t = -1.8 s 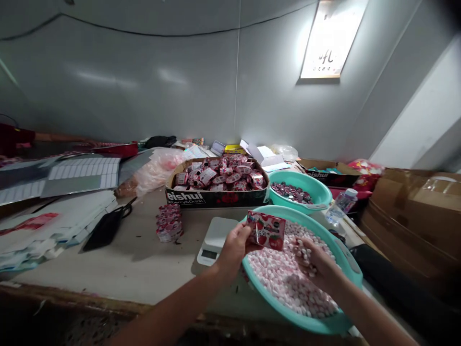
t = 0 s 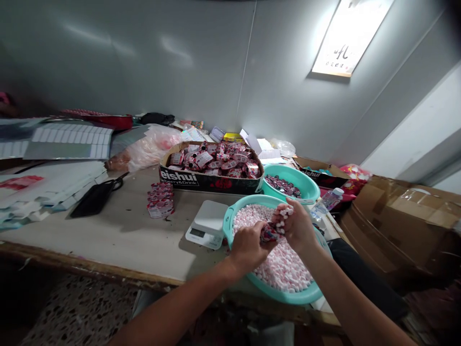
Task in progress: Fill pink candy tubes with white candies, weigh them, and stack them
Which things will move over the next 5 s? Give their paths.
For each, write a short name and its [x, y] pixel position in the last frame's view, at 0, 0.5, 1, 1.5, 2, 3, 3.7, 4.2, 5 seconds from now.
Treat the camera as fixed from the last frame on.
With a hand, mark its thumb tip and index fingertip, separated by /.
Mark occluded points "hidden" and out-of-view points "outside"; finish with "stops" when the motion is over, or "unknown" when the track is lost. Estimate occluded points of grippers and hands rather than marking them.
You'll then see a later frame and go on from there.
handful of white candies: hidden hidden hidden hidden hidden [286, 226] [285, 222] [281, 222] [278, 219]
left hand: [281, 244]/[269, 231] [280, 241]/[269, 229] [276, 237]/[266, 224] [267, 242]/[263, 225] [267, 238]/[260, 223] [276, 250]/[275, 232] [277, 247]/[272, 231] [278, 245]/[270, 228] [278, 245]/[270, 227]
right hand: [285, 199]/[282, 208] [284, 197]/[279, 210] [273, 208]/[257, 214] [270, 245]/[268, 237] unknown

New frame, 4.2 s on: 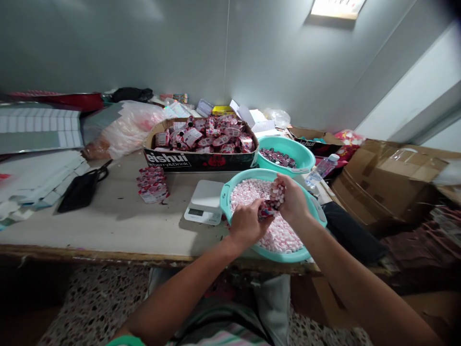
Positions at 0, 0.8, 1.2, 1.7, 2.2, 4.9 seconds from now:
pink candy tube: [268, 209] [266, 208] [265, 206] [259, 192] [270, 181] [188, 193]
left hand: [275, 216]/[266, 201] [274, 215]/[266, 200] [273, 216]/[265, 202] [263, 205]/[259, 190] [270, 193]/[262, 181] [184, 216]/[186, 217]
right hand: [278, 175]/[279, 184] [276, 175]/[275, 184] [286, 171]/[286, 180] [281, 199]/[284, 206] [279, 205]/[278, 211] unknown

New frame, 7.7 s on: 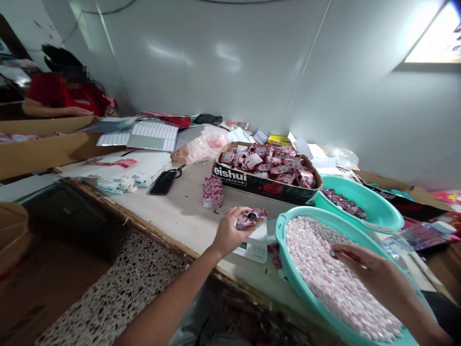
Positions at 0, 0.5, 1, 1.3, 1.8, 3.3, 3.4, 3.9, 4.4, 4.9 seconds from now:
pink candy tube: [251, 219] [278, 238] [288, 240] [275, 229] [252, 210] [253, 212] [253, 212] [254, 211] [251, 211] [262, 251]
small dark round cap: [334, 254] [345, 239] [357, 248] [350, 245] [346, 252] [348, 266] [349, 265] [353, 266] [342, 256] [278, 251]
left hand: [257, 226]/[252, 212] [278, 252]/[279, 233] [285, 250]/[285, 233] [274, 236]/[272, 220] [256, 219]/[251, 207] [250, 219]/[243, 204] [252, 220]/[244, 204] [254, 215]/[247, 202] [253, 218]/[248, 207] [259, 262]/[263, 243]
right hand: [338, 256]/[333, 251] [348, 241]/[339, 236] [361, 250]/[352, 246] [355, 245]/[347, 243] [350, 251]/[344, 249] [351, 266]/[347, 261] [352, 266]/[348, 261] [356, 266]/[351, 261] [345, 256]/[339, 253] [280, 249]/[278, 250]

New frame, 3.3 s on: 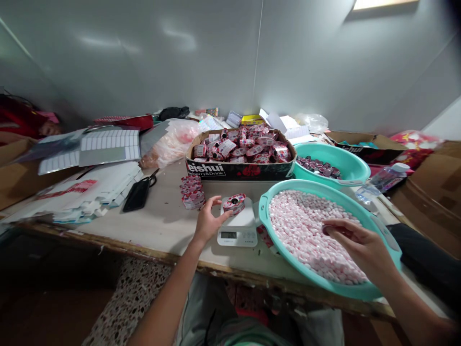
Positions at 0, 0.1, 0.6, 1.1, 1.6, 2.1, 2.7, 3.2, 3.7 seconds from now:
pink candy tube: [233, 204] [233, 204] [234, 203] [233, 202] [242, 246] [231, 291] [237, 305] [226, 295] [225, 289]
small dark round cap: [326, 231] [327, 230] [330, 230] [319, 225] [257, 241] [238, 290] [240, 313] hidden hidden
left hand: [231, 212]/[222, 198] [233, 212]/[223, 198] [235, 206]/[226, 195] [237, 209]/[229, 198] [241, 258]/[241, 237] [228, 303]/[234, 276] [232, 324]/[235, 297] [225, 304]/[221, 276] [222, 301]/[220, 274]
right hand: [328, 231]/[325, 226] [329, 231]/[326, 226] [332, 231]/[328, 226] [321, 225]/[317, 221] [258, 239]/[257, 241] [243, 284]/[242, 273] [240, 310]/[230, 288] [229, 308]/[224, 282] [228, 298]/[221, 281]

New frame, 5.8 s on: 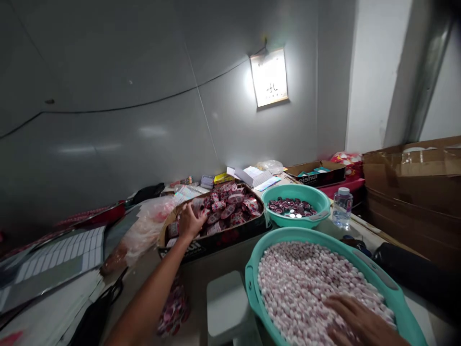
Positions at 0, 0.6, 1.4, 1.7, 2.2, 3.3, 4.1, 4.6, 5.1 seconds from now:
pink candy tube: [196, 208] [254, 275] [298, 291] [309, 290] [307, 293] [304, 292] [301, 290] [297, 285] [214, 296]
handful of white candies: hidden hidden [330, 273] [321, 260] hidden [305, 268] [301, 264] hidden hidden
left hand: [202, 213]/[194, 204] [240, 267]/[251, 272] [313, 303]/[295, 275] [317, 307]/[306, 280] [319, 308]/[305, 285] [318, 303]/[304, 281] [318, 304]/[302, 280] [313, 303]/[293, 274] [223, 304]/[211, 288]
right hand: [330, 328]/[318, 305] [286, 306]/[294, 301] [317, 246]/[324, 258] [314, 234]/[316, 245] unknown

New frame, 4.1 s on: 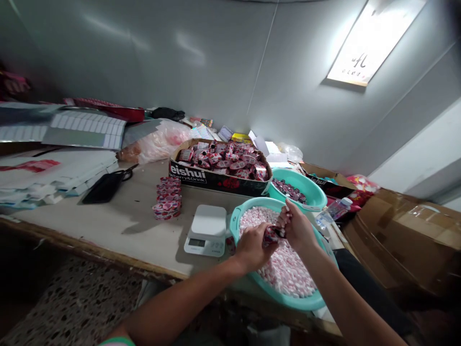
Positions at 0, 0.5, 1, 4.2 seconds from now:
pink candy tube: [272, 235] [275, 229] [205, 210] hidden
left hand: [281, 246]/[277, 230] [281, 242]/[275, 223] [210, 217]/[204, 205] unknown
right hand: [285, 199]/[287, 214] [309, 209]/[310, 223] [298, 251]/[299, 261] unknown

